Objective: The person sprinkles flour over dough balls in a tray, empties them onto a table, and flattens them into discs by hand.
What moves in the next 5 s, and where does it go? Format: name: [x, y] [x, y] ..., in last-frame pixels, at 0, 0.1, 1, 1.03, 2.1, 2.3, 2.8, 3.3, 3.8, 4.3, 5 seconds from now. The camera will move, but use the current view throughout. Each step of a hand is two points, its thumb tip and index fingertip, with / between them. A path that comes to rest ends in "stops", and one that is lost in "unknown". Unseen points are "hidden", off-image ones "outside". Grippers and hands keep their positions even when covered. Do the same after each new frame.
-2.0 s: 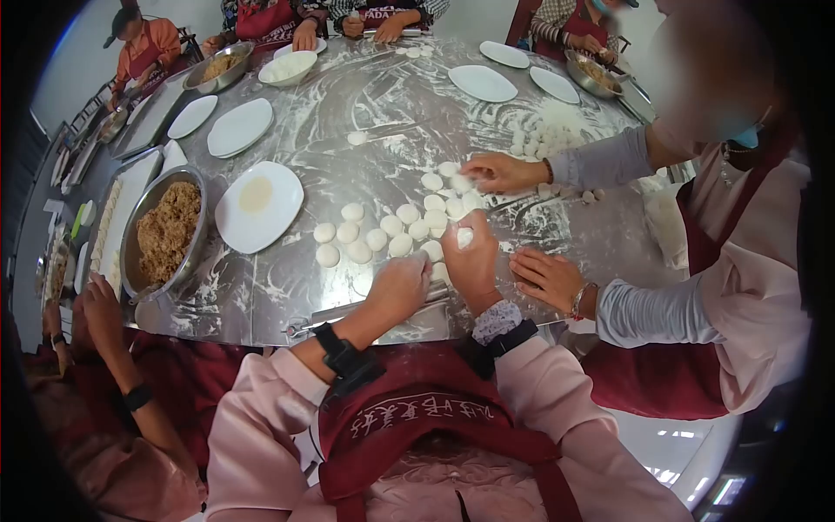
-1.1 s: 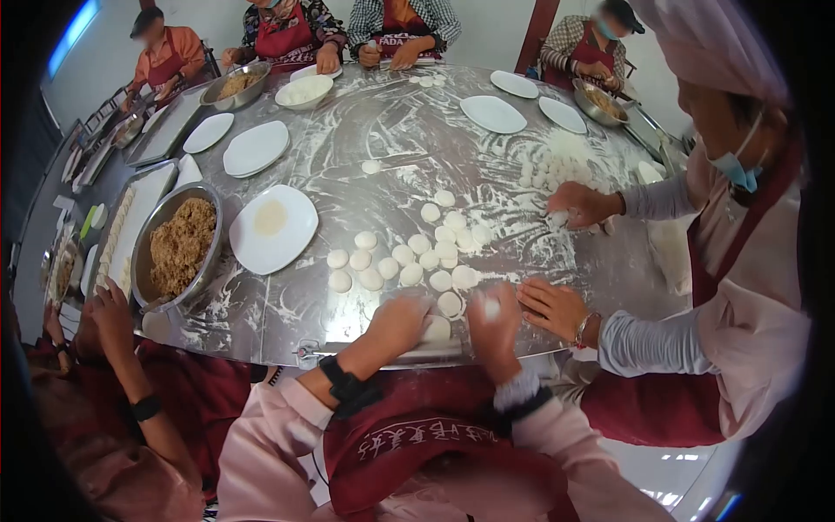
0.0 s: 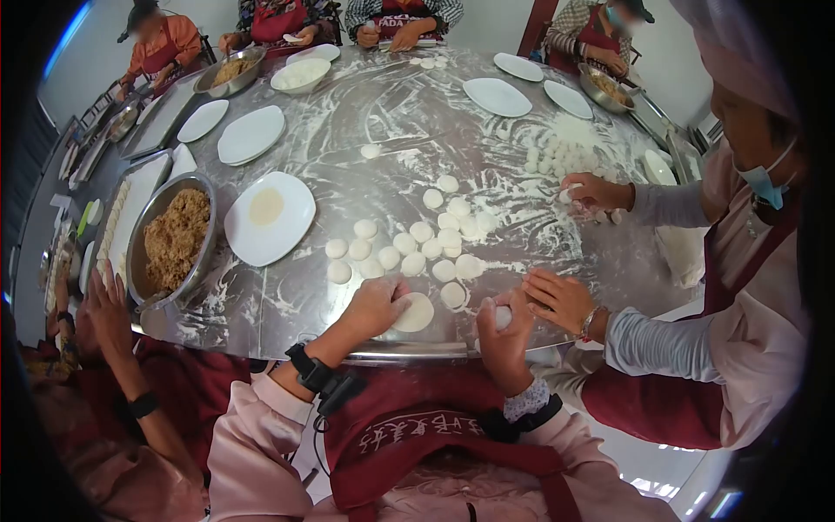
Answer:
steel dough roller with white handle: [407, 350] [407, 349] [407, 348] [407, 348] [393, 346] [403, 345] [406, 354] [408, 350] [395, 326] [387, 318] [400, 341]
round white dough piece: [412, 312] [417, 314] [422, 320] [423, 320] [269, 215] [257, 205] stops
round white dough piece: [453, 295] [453, 295] [453, 295] [453, 295] [453, 295] [453, 295] [419, 314] [432, 322] stops
left hand: [407, 300]/[400, 298] [409, 303]/[402, 300] [415, 303]/[416, 296] [416, 303]/[418, 297] [265, 237]/[247, 215] [425, 289]/[440, 270] [416, 313]/[416, 301] [432, 307]/[427, 300] [430, 302]/[427, 297] [435, 291]/[430, 288] [423, 302]/[424, 298]
right hand: [482, 305]/[491, 307] [481, 299]/[490, 303] [480, 294]/[491, 296] [478, 286]/[489, 287] [478, 282]/[489, 284] [478, 284]/[489, 286] [479, 296]/[491, 297] [476, 281]/[485, 282] [466, 255]/[477, 255] [456, 233]/[466, 236] [476, 279]/[487, 279]

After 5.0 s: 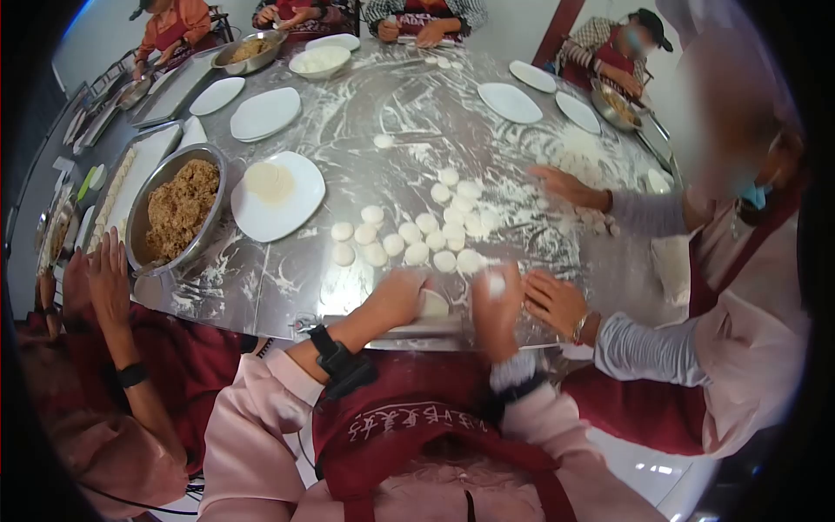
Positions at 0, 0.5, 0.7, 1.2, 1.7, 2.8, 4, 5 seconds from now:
steel dough roller with white handle: [399, 326] [389, 311] [401, 328] [406, 337] [403, 336] [386, 310] [395, 330] [406, 335]
round white dough piece: [432, 305] [434, 297] [432, 305] [426, 311] [422, 305] [421, 314] [270, 182] [270, 182]
round white dough piece: [343, 253] [343, 253] [343, 253] [343, 253] [343, 253] [343, 253] [363, 273] [429, 310]
left hand: [424, 290]/[426, 286] [427, 286]/[429, 282] [425, 288]/[424, 284] [419, 291]/[417, 287] [417, 289]/[417, 285] [431, 281]/[433, 272] [362, 281]/[365, 269] [435, 291]/[429, 287]
right hand: [479, 272]/[489, 272] [471, 245]/[482, 245] [478, 270]/[489, 271] [481, 286]/[490, 289] [481, 283]/[492, 287] [467, 233]/[477, 235] [478, 275]/[488, 277] [477, 273]/[488, 273]

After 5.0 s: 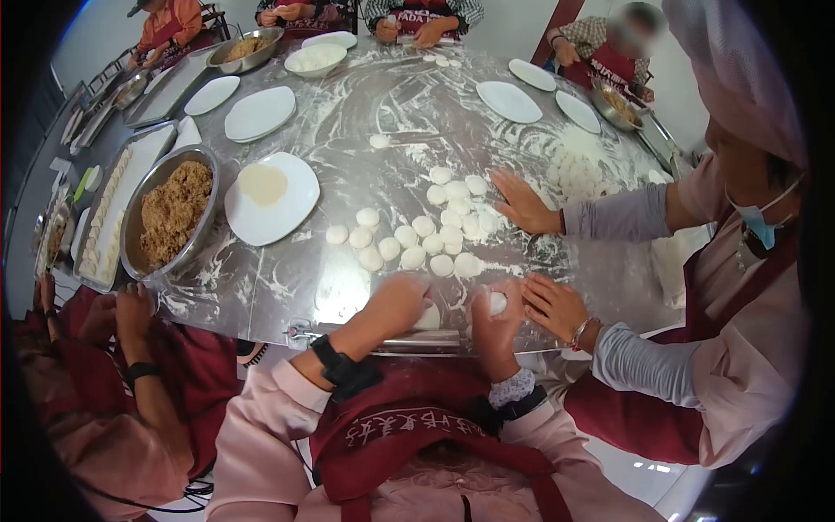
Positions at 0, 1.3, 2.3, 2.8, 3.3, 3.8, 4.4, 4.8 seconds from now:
steel dough roller with white handle: [402, 342] [401, 338] [385, 310] [403, 341] [399, 343] [383, 309] [389, 321] [386, 313]
round white dough piece: [425, 316] [420, 309] [423, 306] [474, 264] [413, 306] [426, 309] [429, 297] [417, 318]
left hand: [431, 297]/[425, 293] [416, 290]/[415, 286] [422, 282]/[421, 280] [475, 264]/[470, 261] [406, 292]/[412, 285] [433, 279]/[432, 272] [434, 287]/[429, 280] [435, 281]/[434, 274]
right hand: [475, 279]/[486, 279] [476, 281]/[487, 282] [459, 233]/[471, 234] [480, 298]/[489, 303] [476, 295]/[485, 300] [454, 228]/[466, 229] [465, 248]/[475, 251] [457, 233]/[469, 235]

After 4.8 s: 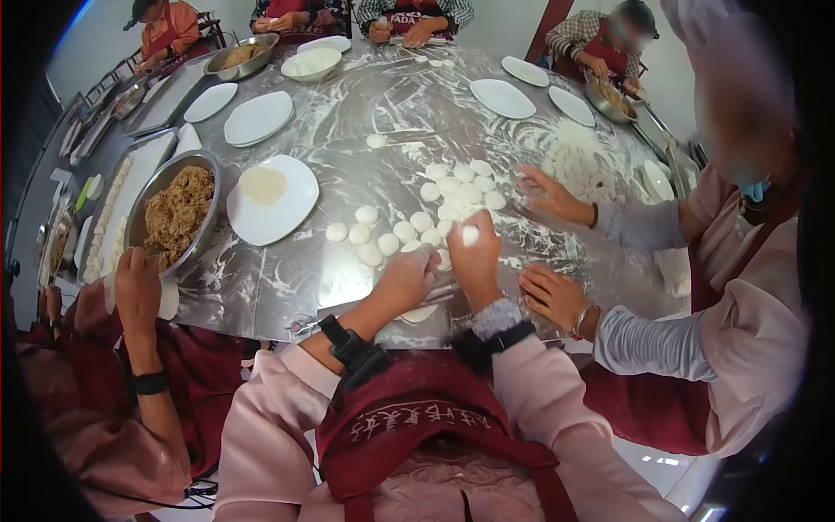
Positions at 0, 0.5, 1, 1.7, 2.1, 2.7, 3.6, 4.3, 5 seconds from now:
steel dough roller with white handle: [386, 305] [391, 316] [397, 326] [382, 304] [385, 306] [391, 322] [394, 330] stops
round white dough piece: [417, 309] [423, 294] [418, 301] [414, 314] [418, 315] [426, 295] [258, 190] stops
left hand: [433, 273]/[433, 267] [420, 283]/[418, 277] [413, 284]/[415, 279] [423, 278]/[427, 272] [429, 283]/[426, 278] [426, 288]/[423, 277] [424, 346]/[430, 314] [427, 339]/[427, 310] [430, 340]/[423, 313]
right hand: [453, 225]/[466, 226] [465, 250]/[478, 250] [471, 263]/[483, 264] [455, 229]/[469, 227] [461, 235]/[473, 236] [471, 261]/[481, 262] [532, 245]/[504, 248] [524, 175]/[526, 165] [482, 254]/[462, 243]

